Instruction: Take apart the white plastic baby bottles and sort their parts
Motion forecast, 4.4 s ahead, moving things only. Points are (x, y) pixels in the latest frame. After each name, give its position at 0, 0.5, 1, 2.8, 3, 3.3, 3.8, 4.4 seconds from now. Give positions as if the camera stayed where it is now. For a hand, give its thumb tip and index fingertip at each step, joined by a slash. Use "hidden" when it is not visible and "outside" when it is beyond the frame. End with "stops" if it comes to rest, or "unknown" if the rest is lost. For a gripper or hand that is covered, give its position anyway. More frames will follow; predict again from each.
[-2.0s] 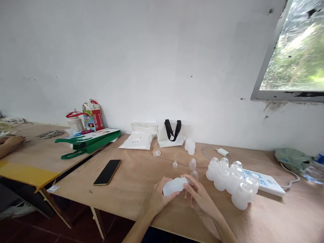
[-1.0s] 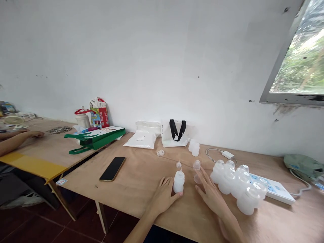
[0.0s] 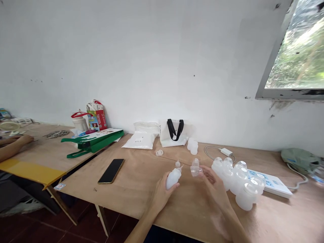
white baby bottle with teat: (173, 178) (179, 187) (183, 198) hidden hidden hidden (210, 174) (210, 174)
clear dome bottle cap: (195, 171) (191, 184) hidden hidden hidden hidden (212, 166) (212, 166)
left hand: (177, 184)/(173, 175) (184, 197)/(181, 181) (188, 209)/(185, 191) unknown
right hand: (201, 174)/(199, 168) (189, 187)/(185, 180) (184, 184)/(187, 195) (188, 195)/(190, 181) (184, 196)/(178, 186) (185, 194)/(178, 186) (185, 189)/(179, 181) (179, 175)/(178, 176)

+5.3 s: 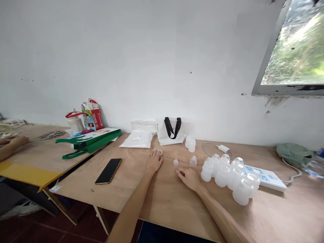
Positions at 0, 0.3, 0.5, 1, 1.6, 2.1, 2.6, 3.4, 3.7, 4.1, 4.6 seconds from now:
white screw ring: (161, 157) (163, 158) (164, 160) (166, 162) (170, 165) (168, 166) (163, 169) (165, 175) stops
white screw ring: (160, 153) hidden hidden hidden hidden hidden hidden hidden hidden hidden (163, 166)
clear silicone teat: (176, 161) (176, 161) (176, 162) (175, 164) (176, 164) (177, 166) (170, 168) stops
clear dome bottle cap: (193, 161) (193, 161) (193, 161) (193, 161) (193, 161) (193, 161) (193, 161) (185, 162) (184, 167) (189, 173) (189, 173)
left hand: (162, 158)/(162, 154) (165, 159)/(163, 161) (165, 160)/(164, 159) (168, 164)/(169, 160) (176, 167)/(175, 166) (174, 167)/(173, 165) (165, 161)/(166, 161) (172, 164)/(173, 166) (176, 175)/(174, 167) (167, 158)/(169, 164) (168, 177)/(167, 177)
right hand: (178, 171)/(181, 178) (180, 166)/(179, 164) (178, 167)/(173, 161) (176, 167)/(172, 163) (176, 166)/(174, 163) (177, 168)/(176, 165) (177, 172)/(173, 174) (184, 162)/(185, 154) (183, 173)/(181, 165) (181, 179)/(173, 176) (176, 178)/(170, 172)

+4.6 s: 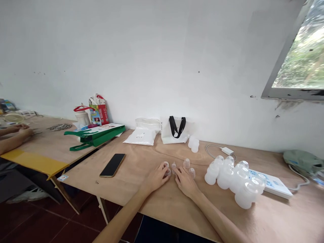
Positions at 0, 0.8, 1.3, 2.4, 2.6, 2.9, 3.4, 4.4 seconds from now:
white screw ring: (168, 172) (164, 164) (169, 169) (185, 185) (186, 186) (178, 177) (180, 184) (172, 176)
clear silicone teat: hidden (170, 173) (179, 181) (186, 185) (186, 186) (178, 177) (180, 182) (172, 173)
left hand: (170, 175)/(169, 175) (163, 164)/(164, 168) (169, 167)/(170, 166) (185, 188)/(190, 182) (187, 191)/(191, 184) (178, 178)/(181, 175) (181, 181)/(185, 181) (170, 181)/(176, 178)
right hand: (178, 176)/(172, 170) (173, 178)/(168, 176) (184, 182)/(180, 177) (186, 186)/(187, 185) (187, 186)/(189, 186) (178, 180)/(177, 178) (182, 181)/(180, 183) (175, 195)/(168, 186)

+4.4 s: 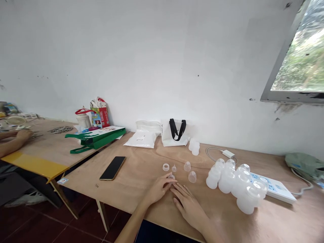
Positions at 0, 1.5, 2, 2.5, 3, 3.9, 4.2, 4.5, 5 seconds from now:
white screw ring: (166, 167) (166, 160) (173, 165) (176, 168) (176, 166) (175, 165) (174, 164) stops
left hand: (170, 185)/(177, 182) (165, 154)/(166, 159) (176, 164)/(176, 167) (176, 164)/(178, 170) (178, 166)/(180, 168) (175, 164)/(177, 161) (175, 165)/(175, 162) (174, 165)/(175, 164) (173, 163)/(175, 163)
right hand: (175, 199)/(168, 189) (176, 167)/(173, 163) (177, 167)/(177, 165) (176, 168)/(177, 169) (177, 166)/(176, 164) stops

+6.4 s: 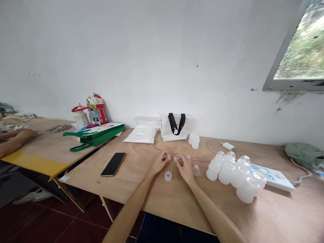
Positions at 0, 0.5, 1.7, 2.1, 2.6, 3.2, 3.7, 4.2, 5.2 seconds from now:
white screw ring: (168, 177) (167, 175) (165, 168) (164, 170) (164, 167) (164, 169) (164, 168) (164, 169) (163, 173)
pair of white bottle bodies: (194, 140) (194, 140) (194, 140) (194, 140) (194, 140) (193, 141) (189, 137) (179, 161) (182, 162)
left hand: (171, 158)/(169, 155) (168, 159)/(165, 162) (166, 175)/(166, 169) (165, 176)/(166, 164) (165, 173)/(164, 166) (166, 173)/(165, 166) (166, 172)/(166, 166) (167, 173)/(166, 167) (165, 178)/(163, 172)
right hand: (176, 161)/(176, 158) (166, 177)/(166, 175) (172, 172)/(171, 169) (180, 152)/(177, 148) (196, 136)/(195, 130) (191, 141)/(192, 136) (188, 134)/(190, 135) (181, 159)/(187, 162) (174, 188)/(166, 180)

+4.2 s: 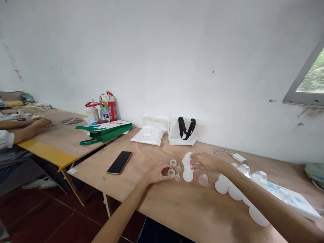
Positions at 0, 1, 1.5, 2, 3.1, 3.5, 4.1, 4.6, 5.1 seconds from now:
white screw ring: (171, 173) (170, 178) (169, 180) (168, 181) (177, 187) (183, 192) (185, 194) (186, 191) (179, 188)
clear silicone teat: (177, 178) (177, 178) (176, 177) (178, 182) (179, 194) (181, 196) (183, 195) (185, 193) (179, 189)
left hand: (174, 178)/(173, 172) (171, 183)/(170, 177) (170, 185)/(169, 178) (168, 188)/(171, 177) (179, 182)/(182, 188) (187, 192)/(188, 200) (183, 200)/(187, 205) (183, 197)/(187, 202) (180, 184)/(181, 190)
right hand: (191, 166)/(196, 170) (183, 196)/(174, 186) (175, 192)/(174, 180) (177, 196)/(174, 184) (183, 194)/(181, 196) (183, 191)/(185, 194) (186, 195)/(188, 195) (186, 192)/(191, 196) (182, 198)/(179, 180)

